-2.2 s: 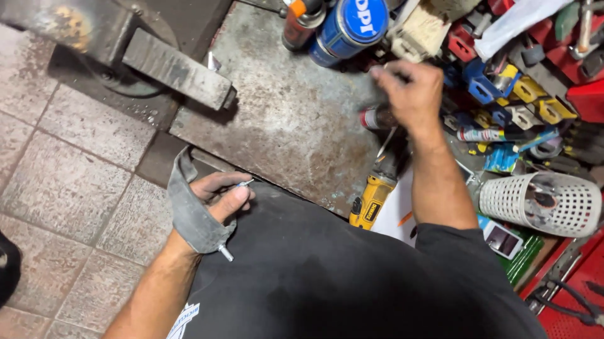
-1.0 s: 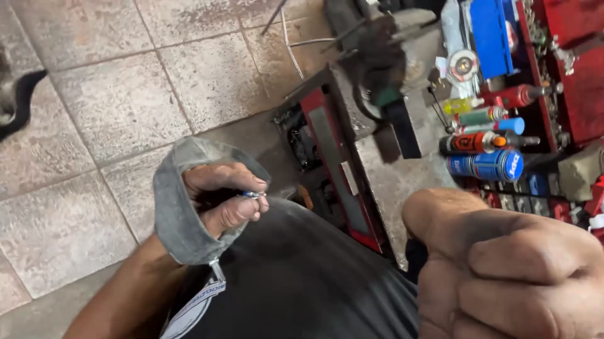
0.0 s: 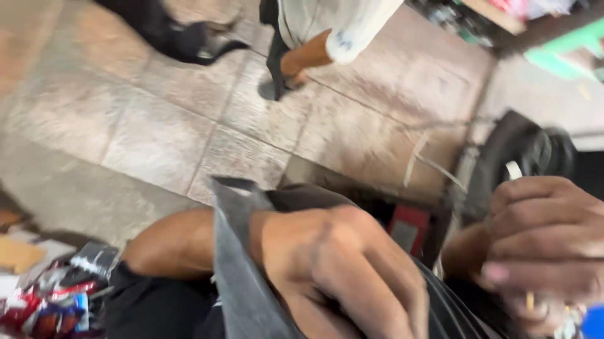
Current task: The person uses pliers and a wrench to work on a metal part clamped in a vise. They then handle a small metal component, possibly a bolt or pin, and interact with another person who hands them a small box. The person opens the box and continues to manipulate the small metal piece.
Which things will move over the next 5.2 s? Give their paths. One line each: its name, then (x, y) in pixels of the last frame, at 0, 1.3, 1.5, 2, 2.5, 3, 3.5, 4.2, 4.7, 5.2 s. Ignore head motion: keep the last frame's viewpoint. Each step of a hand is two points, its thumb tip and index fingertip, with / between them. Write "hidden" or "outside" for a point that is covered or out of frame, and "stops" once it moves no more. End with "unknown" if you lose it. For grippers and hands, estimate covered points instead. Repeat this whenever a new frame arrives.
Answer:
small metal valve piece with blue end: hidden (525, 111) (524, 113) (523, 116) (507, 122) (459, 122) (425, 101) (448, 102) (486, 117) (517, 110)
gray rubber inner tube: (236, 268) (445, 198) (442, 199) (440, 207) (412, 217) (315, 220) (253, 189) (285, 186) (356, 199) (392, 205)
left hand: outside/(414, 332) (545, 121)/(543, 105) (547, 122)/(543, 108) (543, 125)/(543, 110) (519, 131)/(520, 113) (463, 134)/(464, 110) (408, 110)/(426, 99) (449, 103)/(445, 100) (496, 123)/(510, 110) (521, 113)/(534, 99)
right hand: (498, 303)/(485, 278) (518, 117)/(505, 109) (517, 118)/(505, 110) (515, 122)/(502, 114) (505, 128)/(491, 118) (463, 134)/(451, 120) (425, 105)/(417, 117) (455, 109)/(450, 110) (496, 117)/(474, 133) (529, 119)/(513, 112)

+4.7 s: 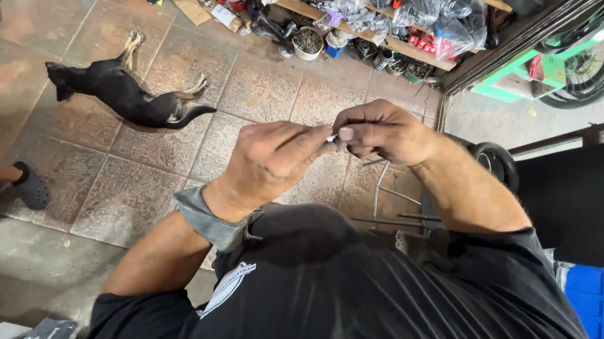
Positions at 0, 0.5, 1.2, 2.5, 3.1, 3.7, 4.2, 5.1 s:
small metal valve piece with blue end: (331, 138) (351, 129) (311, 117) (244, 102) (305, 113) (299, 109) (257, 110) (253, 96)
gray rubber inner tube: (208, 222) (242, 224) (195, 221) (117, 230) (199, 227) (193, 239) (142, 246) (139, 225)
left hand: (329, 141)/(336, 129) (347, 131)/(355, 118) (307, 120)/(315, 107) (232, 105)/(242, 98) (294, 118)/(302, 106) (290, 113)/(297, 101) (244, 113)/(263, 118) (240, 100)/(245, 88)
right hand: (346, 138)/(340, 154) (364, 135)/(359, 132) (329, 130)/(325, 106) (257, 111)/(267, 98) (316, 108)/(321, 130) (311, 113)/(318, 108) (283, 113)/(287, 106) (269, 93)/(276, 115)

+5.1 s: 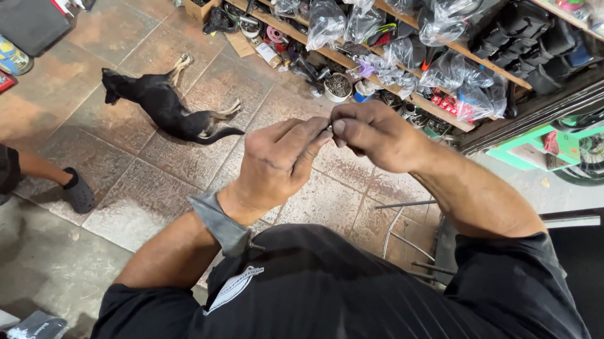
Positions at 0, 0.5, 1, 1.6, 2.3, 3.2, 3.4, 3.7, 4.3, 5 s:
small metal valve piece with blue end: (330, 130) (341, 118) (344, 120) (317, 122) (168, 125) (223, 143) (199, 140) (166, 125) (94, 143) hidden
gray rubber inner tube: (219, 225) (238, 221) (250, 231) (234, 243) (80, 261) (107, 269) (87, 246) (63, 239) outside (54, 231)
pale yellow and blue banknote: hidden hidden hidden (33, 136) (33, 136) (33, 136) (5, 139) (6, 137) outside (63, 131)
left hand: (326, 133)/(331, 123) (336, 119)/(341, 120) (341, 117)/(344, 130) (316, 128)/(319, 127) (157, 136)/(166, 126) (59, 162)/(69, 165) outside/(1, 153) outside outside (49, 133)/(48, 129)
right hand: (342, 130)/(339, 149) (352, 127)/(350, 114) (361, 130)/(356, 112) (325, 127)/(325, 132) (184, 129)/(189, 122) (216, 134)/(230, 136) (197, 136)/(213, 132) (170, 123)/(184, 114) (102, 143)/(111, 134) (120, 147)/(131, 149)

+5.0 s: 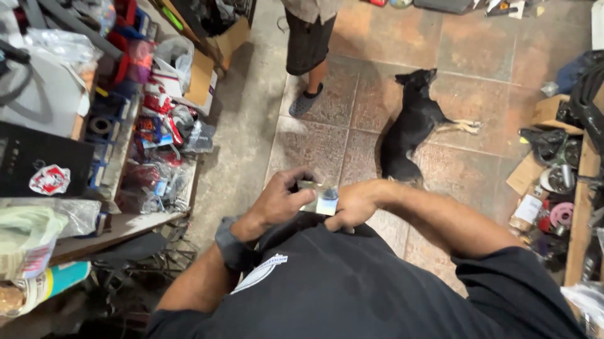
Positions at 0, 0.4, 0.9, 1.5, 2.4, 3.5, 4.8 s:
gray rubber inner tube: (232, 247) (208, 202) (192, 115) (173, 5) (120, 14) outside outside
pale yellow and blue banknote: (321, 198) (282, 147) (270, 74) outside outside outside outside
left hand: (315, 188)/(320, 180) (283, 151)/(289, 138) (268, 73)/(274, 64) outside outside outside outside
right hand: (326, 228)/(330, 228) (296, 168)/(306, 178) (266, 84)/(270, 95) outside outside outside outside

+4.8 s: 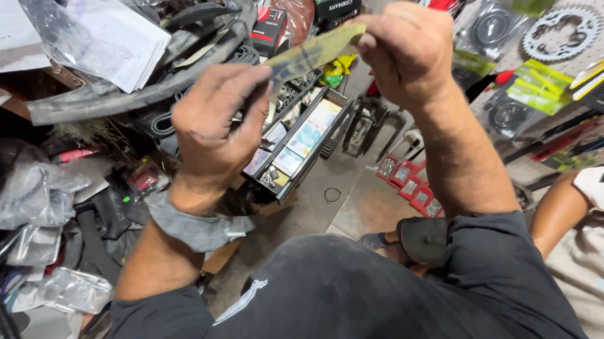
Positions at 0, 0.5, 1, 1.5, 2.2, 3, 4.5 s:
small metal valve piece with blue end: hidden hidden hidden hidden hidden (355, 284) outside
gray rubber inner tube: (193, 229) (229, 238) (225, 240) (214, 229) (248, 241) (242, 268) (264, 250)
pale yellow and blue banknote: (313, 55) (298, 143) (294, 164) (288, 168) (288, 168) hidden hidden
black compartment tray of small parts: (286, 97) (286, 97) (286, 97) (282, 102) (313, 100) (299, 136) (322, 146)
left hand: (271, 86)/(266, 68) (288, 156)/(286, 146) (282, 182)/(276, 178) (269, 138)/(254, 111) (285, 147)/(262, 116) (324, 215)/(317, 179) (327, 184)/(320, 155)
right hand: (362, 39)/(351, 30) (312, 119)/(325, 123) (300, 158)/(314, 159) (348, 169)/(345, 169) (362, 232)/(361, 230) (352, 292)/(349, 280) outside

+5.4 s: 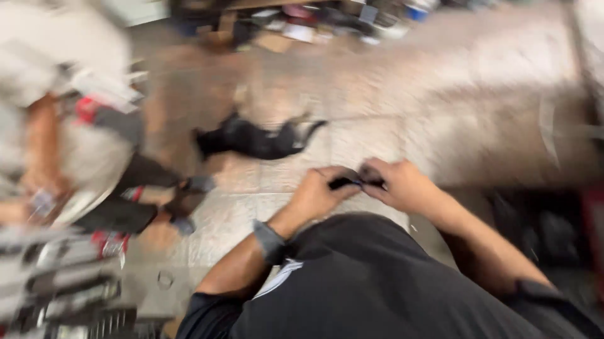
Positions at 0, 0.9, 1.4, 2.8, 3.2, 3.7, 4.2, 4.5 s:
small metal valve piece with blue end: (360, 184) (575, 25) outside outside outside outside outside outside
gray rubber inner tube: (269, 241) (450, 24) outside outside outside outside outside outside
left hand: (357, 189)/(358, 178) (576, 21)/(579, 20) outside outside outside outside outside outside
right hand: (363, 191)/(364, 172) (582, 30)/(582, 30) outside outside outside outside outside outside

